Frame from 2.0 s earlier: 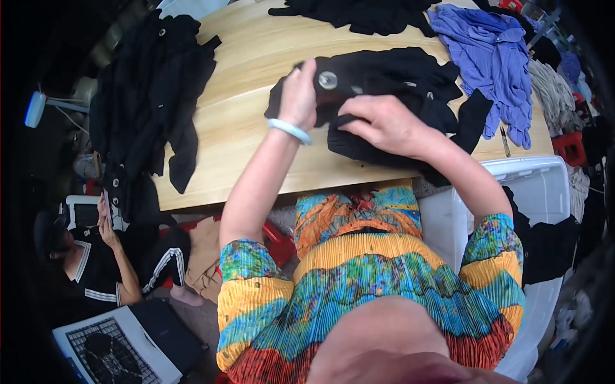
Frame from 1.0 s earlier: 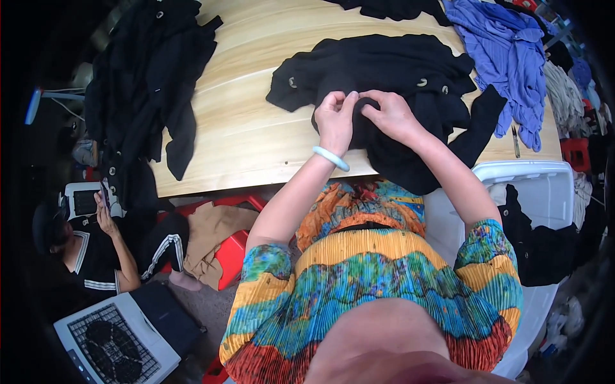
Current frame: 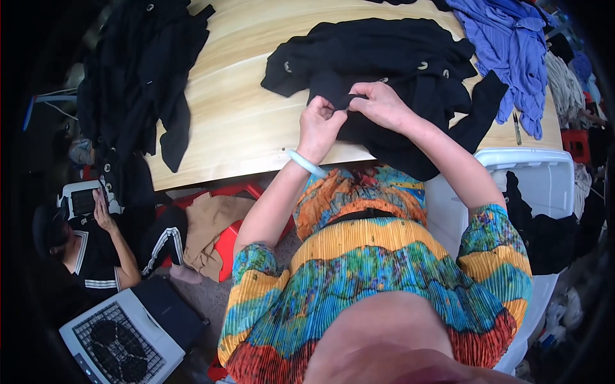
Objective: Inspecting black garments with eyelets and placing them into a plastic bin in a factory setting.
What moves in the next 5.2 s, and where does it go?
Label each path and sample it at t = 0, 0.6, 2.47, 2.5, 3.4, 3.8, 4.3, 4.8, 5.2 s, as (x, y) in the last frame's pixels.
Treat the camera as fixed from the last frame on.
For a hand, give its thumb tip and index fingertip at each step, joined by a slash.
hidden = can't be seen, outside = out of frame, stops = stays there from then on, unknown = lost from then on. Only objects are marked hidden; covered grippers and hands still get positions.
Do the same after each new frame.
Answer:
black cardigan with large round buttons: (386, 82) (390, 81) (385, 93) (383, 96) (384, 93) (365, 103) (373, 102) stops
left hand: (345, 111)/(340, 105) (342, 113)/(339, 104) (215, 74)/(230, 64) (218, 86)/(231, 76) (230, 127)/(236, 120) (278, 127)/(277, 137) (332, 113)/(327, 103) (342, 117)/(336, 108) (342, 117)/(334, 109)
right hand: (353, 104)/(352, 104) (358, 102)/(354, 97) (495, 113)/(496, 98) (482, 123)/(485, 112) (519, 32)/(518, 23) (413, 72)/(413, 64) (357, 125)/(358, 124) (357, 121)/(354, 116) (356, 125)/(352, 121)

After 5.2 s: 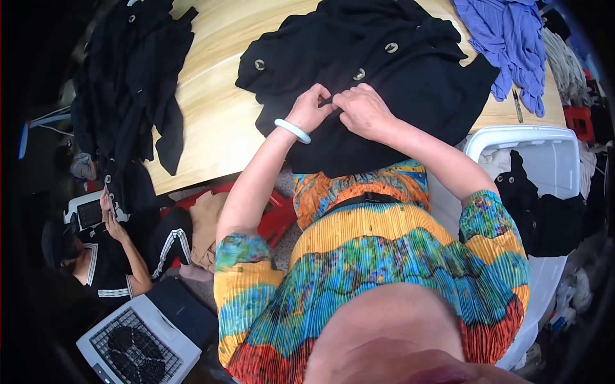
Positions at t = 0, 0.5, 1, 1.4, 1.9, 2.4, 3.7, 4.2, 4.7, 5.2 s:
left hand: (332, 105)/(324, 97) (327, 103)/(324, 98) (328, 110)/(325, 99) (322, 107)/(323, 99) (328, 105)/(327, 92) (350, 67)/(344, 62) (354, 82)/(352, 70) (342, 100)/(342, 89) (386, 73)/(373, 58) (380, 69)/(376, 71)
right hand: (346, 111)/(341, 108) (344, 108)/(344, 104) (344, 106)/(347, 103) (346, 102)/(341, 98) (379, 96)/(377, 88) (377, 84)/(372, 79) (375, 81)/(374, 76) (379, 97)/(380, 88) (400, 91)/(395, 87) (393, 85)/(391, 76)

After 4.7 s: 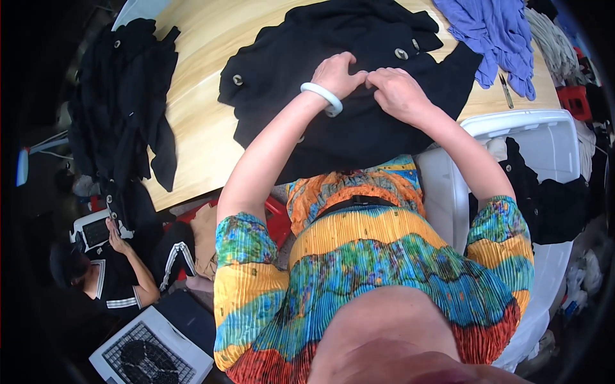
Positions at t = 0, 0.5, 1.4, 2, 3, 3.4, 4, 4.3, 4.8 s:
left hand: (363, 72)/(350, 59) (358, 69)/(354, 72) (352, 82)/(351, 72) (340, 82)/(341, 75) (370, 68)/(359, 61) (366, 67)/(360, 60) (365, 72)/(361, 61) (361, 70)/(361, 61) (360, 69)/(360, 60)
right hand: (379, 90)/(374, 86) (371, 84)/(368, 75) (371, 80)/(371, 76) (360, 79)/(362, 70) (384, 78)/(381, 70) (380, 77)/(377, 68) (378, 76)/(378, 69) (383, 74)/(378, 68) (382, 69)/(375, 65)

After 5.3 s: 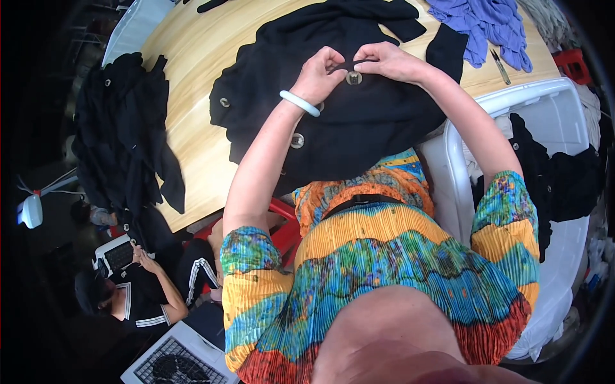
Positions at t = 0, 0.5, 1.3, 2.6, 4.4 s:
black cardigan with large round buttons: (333, 94) (335, 91) (335, 88) (334, 87) (590, 181)
left hand: (343, 72)/(341, 62) (378, 50)/(362, 37) (371, 44)/(365, 39) (372, 52)/(371, 44) (217, 91)/(205, 93)
right hand: (359, 70)/(359, 66) (395, 62)/(390, 57) (386, 58)/(385, 49) (390, 56)/(386, 50) unknown

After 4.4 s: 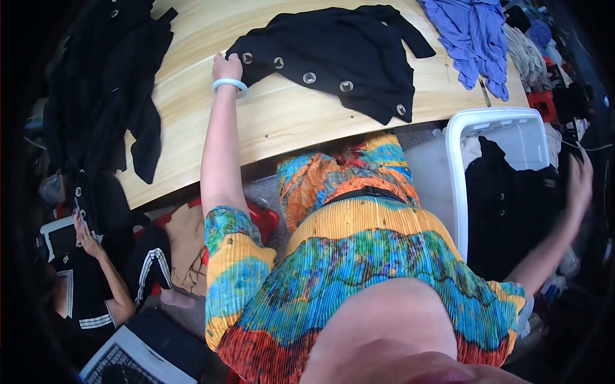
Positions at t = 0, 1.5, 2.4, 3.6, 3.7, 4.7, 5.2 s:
black cardigan with large round buttons: (336, 56) (348, 62) (350, 64) (349, 62) (349, 62) (356, 60) (355, 63)
left hand: (234, 53)/(216, 55) (256, 108)/(255, 100) (311, 126)/(316, 115) (288, 81)/(284, 89) (290, 80)/(285, 88) (302, 99)/(294, 89) (294, 100)/(290, 95)
right hand: (575, 152)/(575, 143) (342, 76)/(332, 64) (315, 70)/(307, 63) (312, 86)/(309, 82) (311, 85)/(308, 81) (302, 93)/(303, 86) (306, 90)/(303, 90)

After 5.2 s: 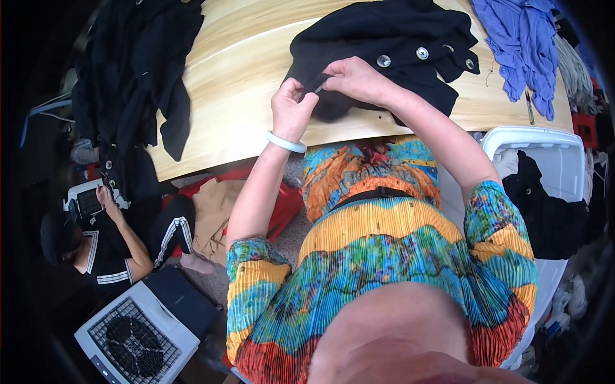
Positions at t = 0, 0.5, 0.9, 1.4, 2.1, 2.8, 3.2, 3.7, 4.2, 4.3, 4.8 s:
black cardigan with large round buttons: (382, 58) (381, 59) (383, 57) (365, 45) (343, 57) (352, 84) (356, 83) (356, 82) stops
left hand: (315, 93)/(310, 89) (314, 94)/(309, 84) (301, 71)/(305, 68) (207, 17)/(224, 9) (152, 99)/(165, 82) (270, 101)/(264, 114) (319, 76)/(305, 70) (320, 81)/(311, 71) (321, 74)/(315, 72) (327, 83)/(316, 72) (321, 84)/(318, 74)
right hand: (327, 84)/(325, 83) (327, 86)/(321, 88) (310, 70)/(312, 75) (440, 125)/(436, 112) (469, 34)/(466, 24) (338, 87)/(334, 73) (337, 95)/(335, 91) (338, 88)/(332, 82) (336, 83)/(332, 72) stops

